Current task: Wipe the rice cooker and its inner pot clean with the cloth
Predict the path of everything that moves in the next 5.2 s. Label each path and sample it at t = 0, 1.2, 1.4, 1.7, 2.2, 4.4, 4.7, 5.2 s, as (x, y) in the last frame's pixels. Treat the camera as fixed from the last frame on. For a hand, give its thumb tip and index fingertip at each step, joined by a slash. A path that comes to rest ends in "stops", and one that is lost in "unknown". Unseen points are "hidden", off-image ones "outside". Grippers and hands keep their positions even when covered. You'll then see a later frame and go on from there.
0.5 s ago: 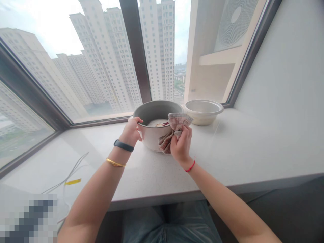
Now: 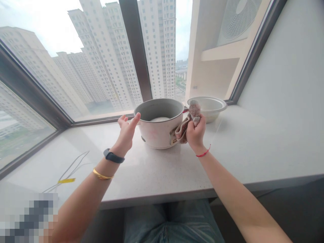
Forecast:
white rice cooker body: (160, 126) (168, 122) (167, 120) (173, 118) (163, 117) (154, 129) (151, 128) (151, 128)
patterned pinkish-brown cloth: (187, 123) (181, 121) (180, 119) (162, 133) (170, 116) (213, 131) (247, 144) (238, 145)
left hand: (138, 114)/(130, 114) (182, 98)/(165, 106) (186, 99)/(172, 100) (181, 98)/(170, 97) (165, 95)/(156, 100) (128, 114)/(129, 110) (126, 110)/(127, 112) (127, 118)/(131, 120)
right hand: (192, 122)/(194, 115) (169, 124)/(167, 118) (163, 125)/(161, 120) (145, 136)/(138, 133) (167, 127)/(161, 119) (222, 124)/(221, 121) (239, 134)/(238, 129) (222, 109)/(221, 112)

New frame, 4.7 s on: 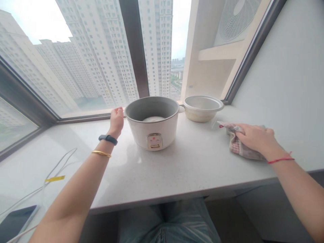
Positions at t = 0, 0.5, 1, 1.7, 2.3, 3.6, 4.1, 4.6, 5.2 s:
white rice cooker body: (152, 126) (152, 126) (152, 126) (152, 126) (152, 126) (211, 105) stops
metal inner pot: (203, 108) (203, 108) (207, 90) (153, 98) (153, 108) (213, 89) stops
patterned pinkish-brown cloth: (244, 144) (236, 145) (236, 145) (236, 145) (236, 145) (236, 145) (236, 145) (235, 134) (233, 135)
left hand: (121, 108)/(122, 110) (123, 116)/(127, 119) (121, 112)/(131, 115) (115, 110)/(124, 109) (121, 113)/(129, 114) (189, 96)/(187, 92) (182, 121)/(182, 119) (146, 135)/(147, 133) (137, 135)/(138, 136)
right hand: (235, 134)/(234, 130) (220, 109)/(219, 112) (229, 89)/(231, 86) (176, 92)/(181, 93) (181, 103)/(183, 114) unknown

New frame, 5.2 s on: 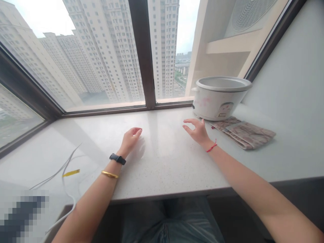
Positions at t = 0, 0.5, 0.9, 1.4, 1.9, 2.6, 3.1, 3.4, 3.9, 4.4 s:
left hand: (141, 130)/(143, 131) (141, 130)/(142, 132) (143, 132)/(144, 134) (143, 133)/(145, 134) (144, 133)/(145, 135) (146, 134)/(147, 137) stops
right hand: (184, 124)/(183, 125) (185, 126)/(184, 127) (185, 127)/(185, 129) (184, 129)/(184, 132) (184, 130)/(182, 129) (184, 129)/(182, 129) (184, 129)/(182, 131) stops

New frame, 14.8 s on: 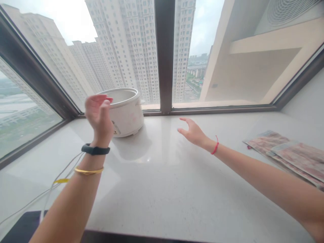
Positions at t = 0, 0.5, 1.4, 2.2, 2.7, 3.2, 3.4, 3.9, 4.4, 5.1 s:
patterned pinkish-brown cloth: (289, 154) (227, 155) (104, 158) stops
left hand: (105, 105)/(104, 99) (193, 178)/(197, 171) (104, 168)/(113, 162) (162, 150)/(162, 153) (162, 151)/(164, 152) (163, 151)/(165, 151) (163, 151)/(166, 152) (161, 148)/(163, 148) (162, 149)/(163, 150) (160, 147)/(161, 148)

